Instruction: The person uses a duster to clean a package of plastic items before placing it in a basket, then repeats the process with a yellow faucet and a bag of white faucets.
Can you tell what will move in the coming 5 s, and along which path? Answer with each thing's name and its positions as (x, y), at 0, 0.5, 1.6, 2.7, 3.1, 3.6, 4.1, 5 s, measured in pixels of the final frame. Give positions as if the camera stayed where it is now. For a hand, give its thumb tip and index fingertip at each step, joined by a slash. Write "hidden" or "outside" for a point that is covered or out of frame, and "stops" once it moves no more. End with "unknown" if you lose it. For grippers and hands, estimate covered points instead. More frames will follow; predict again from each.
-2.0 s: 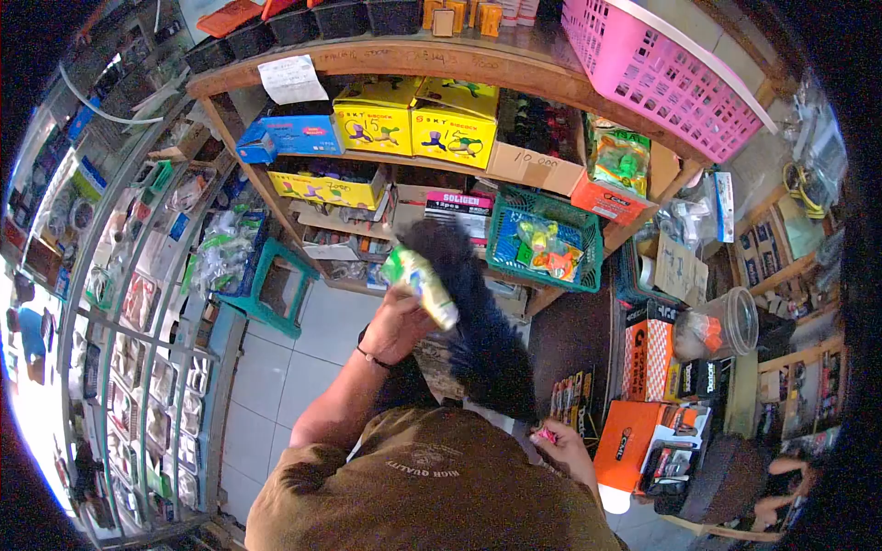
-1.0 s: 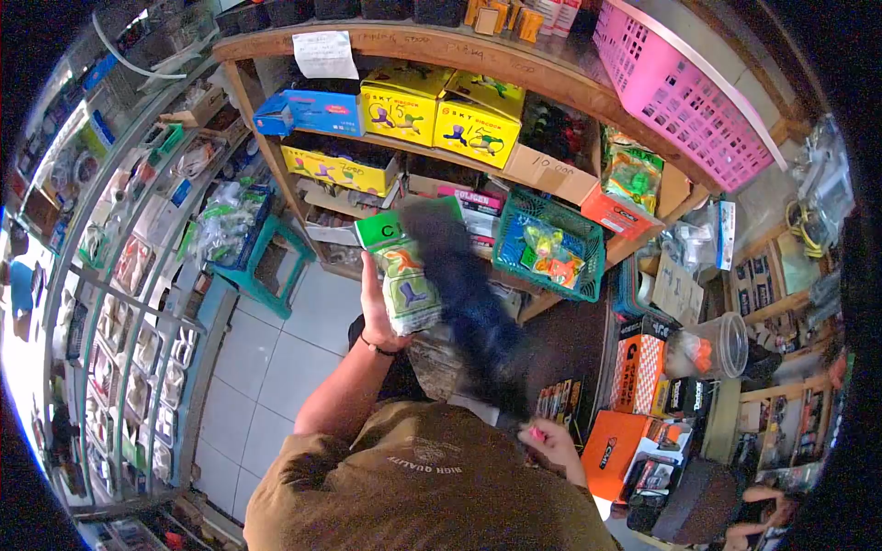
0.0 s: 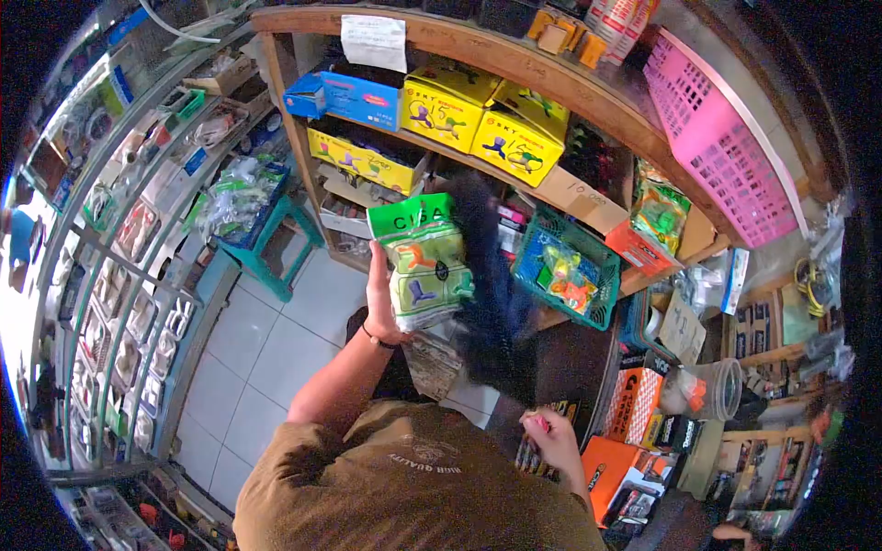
black feather duster with pink handle: (492, 303) (492, 108) (479, 105) (479, 105) (479, 105) (479, 105) (479, 105) (397, 351)
CISAL package of blue and yellow faucets: (422, 262) (373, 303) (650, 208) (663, 215) stops
CISAL package of orange faucets: (571, 284) (571, 284) (571, 284) (571, 284) (557, 283) (562, 280) (478, 281) (388, 291)
left hand: (367, 239)/(432, 227) (322, 289)/(373, 272) (647, 213)/(666, 198) (645, 219)/(648, 210) (564, 280)/(571, 265) (557, 280)/(552, 272) (475, 281)/(495, 287) (338, 316)/(373, 306)
right hand: (532, 417)/(528, 418) (487, 129)/(490, 143) (679, 259)/(674, 242) (650, 284)/(655, 281) (582, 289)/(590, 285) (589, 286)/(592, 288) (506, 307)/(515, 298) (465, 426)/(475, 428)

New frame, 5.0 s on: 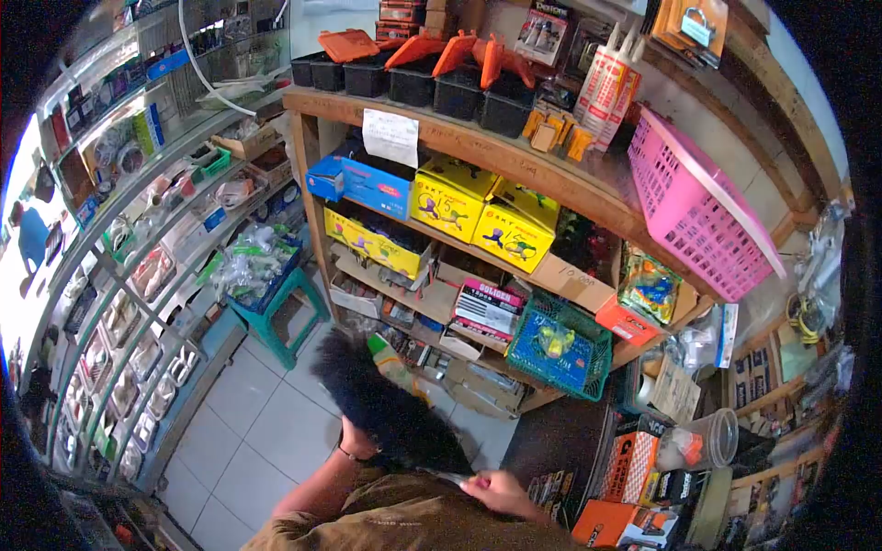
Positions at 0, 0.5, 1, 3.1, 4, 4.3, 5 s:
black feather duster with pink handle: (400, 420) (398, 446) (409, 433) (471, 404) (436, 432) (437, 422) (426, 435)
CISAL package of orange faucets: (394, 366) (373, 369) (381, 366) (420, 372) (450, 358) (443, 355) (438, 363)
left hand: (348, 384)/(380, 378) (331, 368)/(374, 358) (333, 372)/(380, 352) (368, 347)/(433, 338) (394, 344)/(442, 341) (391, 356)/(428, 346) (384, 351)/(438, 348)
right hand: (461, 488)/(471, 490) (474, 507)/(487, 505) (481, 502)/(495, 502) (503, 497)/(514, 496) (514, 503)/(521, 500) (506, 505)/(511, 500) (489, 512)/(499, 507)

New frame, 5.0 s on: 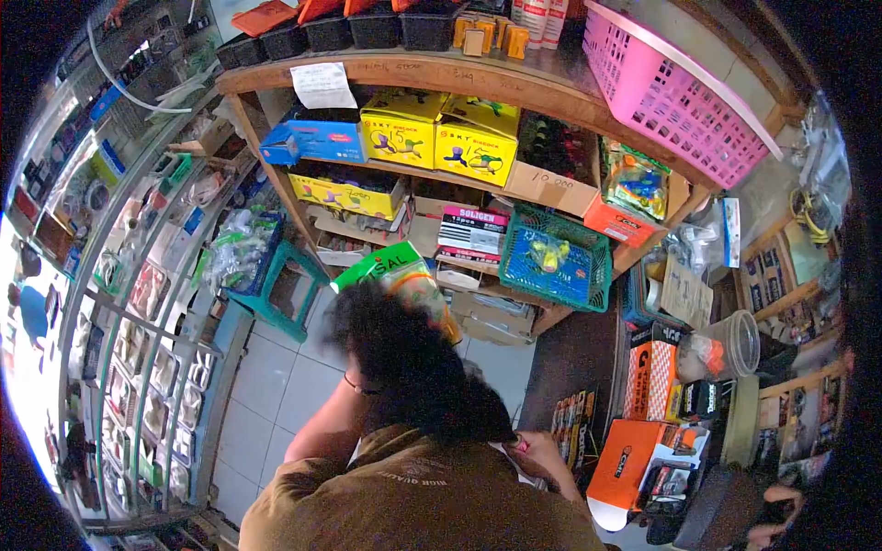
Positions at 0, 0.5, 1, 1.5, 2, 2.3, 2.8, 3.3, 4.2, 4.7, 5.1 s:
black feather duster with pink handle: (427, 375) (425, 398) (429, 382) (449, 355) (475, 364) (429, 378) (438, 349) (429, 381) (438, 359) (433, 380) (432, 372)
CISAL package of orange faucets: (402, 293) (406, 312) (397, 309) (380, 310) (389, 313) (345, 337) (352, 346) (357, 318) (349, 342) (376, 317) (353, 336)
left hand: (346, 293)/(403, 279) (336, 302)/(407, 281) (323, 316)/(387, 286) (333, 314)/(384, 293) (376, 318)/(381, 300) (372, 350)/(376, 320) (338, 322)/(370, 300) (368, 311)/(388, 290) (378, 317)/(395, 290) (376, 311)/(396, 286) (378, 308)/(406, 291)
right hand: (505, 447)/(515, 440) (523, 446)/(536, 445) (519, 438)/(526, 431) (528, 429)/(542, 425) (520, 433)/(520, 432) (519, 435)/(530, 430) (514, 429)/(528, 427) (521, 436)/(539, 431) (524, 436)/(538, 435) stops

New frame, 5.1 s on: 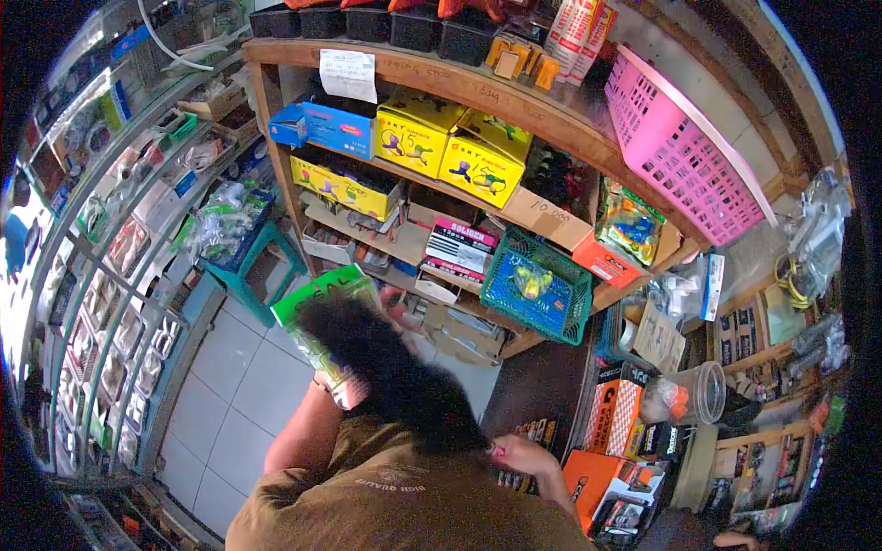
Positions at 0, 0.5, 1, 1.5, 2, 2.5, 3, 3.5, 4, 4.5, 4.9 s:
black feather duster with pink handle: (404, 379) (412, 356) (411, 354) (419, 366) (410, 382) (403, 400) (389, 405) (400, 214) (403, 184) (447, 123) (449, 134)
CISAL package of orange faucets: (335, 331) (321, 344) (322, 328) (333, 325) (360, 303) (365, 307) (355, 315) (301, 326) (312, 309) (357, 321) (494, 279)
left hand: (365, 306)/(394, 293) (353, 295)/(376, 274) (349, 292)/(374, 269) (362, 301)/(389, 278) (394, 316)/(410, 288) (365, 290)/(401, 275) (358, 294)/(391, 287) (286, 307)/(313, 287) (296, 288)/(327, 269) (382, 317)/(385, 290) (482, 253)/(493, 260)
right hand: (485, 458)/(498, 456) (484, 453)/(501, 452) (487, 449)/(500, 449) (493, 454)/(513, 459) (489, 459)/(508, 460) (497, 461)/(504, 461) (489, 453)/(505, 447) (429, 300)/(440, 309) (440, 274)/(453, 282) (454, 120)/(443, 137) (511, 330)/(531, 295)

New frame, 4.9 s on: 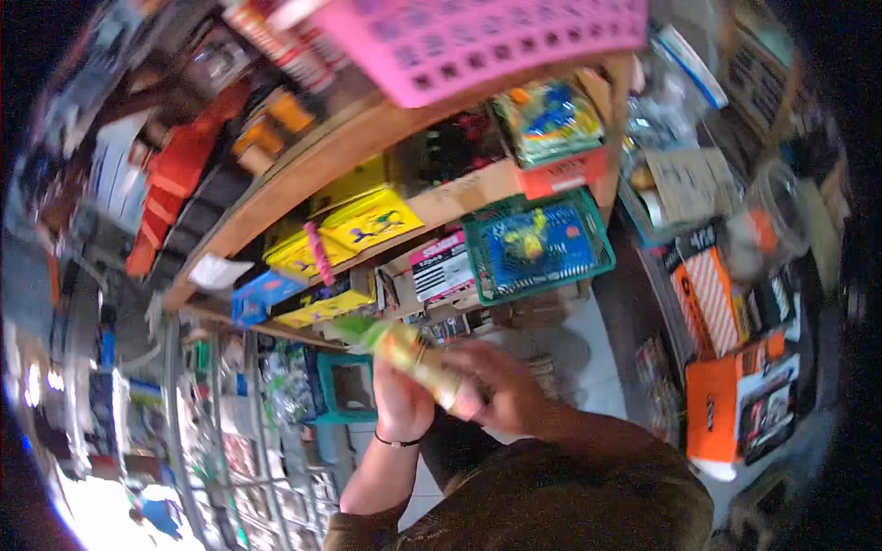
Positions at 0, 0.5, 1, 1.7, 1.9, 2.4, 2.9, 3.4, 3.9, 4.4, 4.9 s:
black feather duster with pink handle: (310, 231) (310, 231) (310, 231) (310, 231) (310, 231) (310, 231) (310, 231) (352, 317) (449, 455) (459, 475) (497, 424)
CISAL package of orange faucets: (411, 361) (534, 146) (532, 61) (508, 68) (508, 68) (508, 68) hidden hidden hidden hidden hidden
yellow faucets in clear bag: (524, 240) (524, 240) (524, 240) (526, 238) (527, 237) (517, 243) (423, 400) (401, 445) (406, 388) (408, 395) (416, 392)
left hand: (384, 346)/(408, 332) (523, 164)/(499, 132) (516, 68)/(505, 58) (484, 56)/(495, 53) (512, 168)/(506, 160) (488, 278)/(487, 274) (382, 409)/(404, 391) (367, 472)/(360, 447) (337, 446)/(355, 414) (366, 441)/(392, 400) (369, 419)/(399, 388)
right hand: (454, 404)/(447, 357) (567, 206)/(577, 180) (564, 143)/(572, 125) (570, 199)/(577, 184) (553, 222)/(559, 209) (522, 249)/(529, 224) (384, 316)/(387, 310) (429, 391)/(432, 395) (548, 485)/(568, 482) (563, 497)/(586, 487) (587, 490)/(606, 487)

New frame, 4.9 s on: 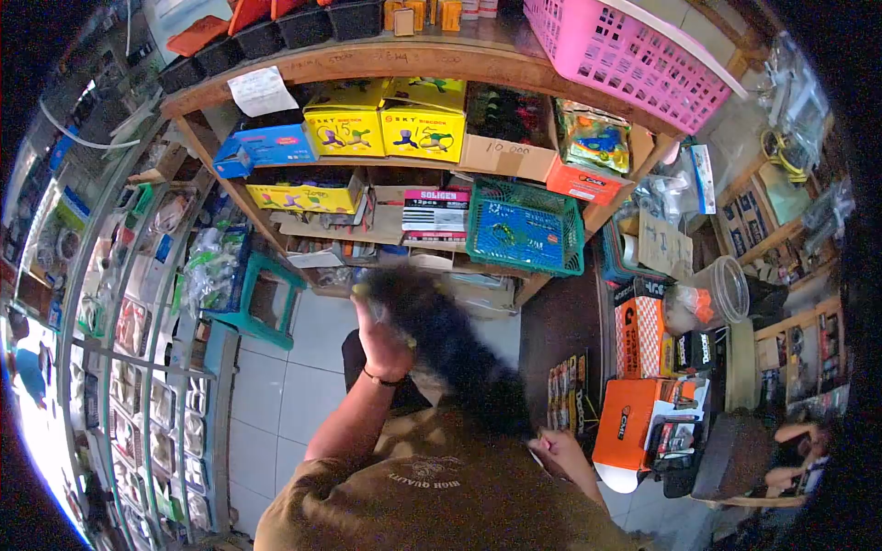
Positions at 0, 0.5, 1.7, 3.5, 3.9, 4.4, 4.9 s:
black feather duster with pink handle: (458, 355) (481, 333) (489, 329) (473, 316) (454, 341) (471, 325) (477, 314)
yellow faucets in clear bag: (379, 303) (405, 295) (413, 294) (401, 279) (411, 268) (406, 288) (400, 294)
left hand: (352, 296)/(396, 276) (369, 284)/(414, 265) (392, 289)/(418, 270) (386, 280)/(412, 266) (388, 276)/(412, 267) (394, 287)/(412, 274) (385, 289)/(408, 281)
right hand: (529, 442)/(543, 446) (528, 437)/(543, 445) (541, 426)/(553, 435) (527, 414)/(530, 427) (526, 418)/(534, 430) (531, 422)/(545, 433) (532, 421)/(541, 433)

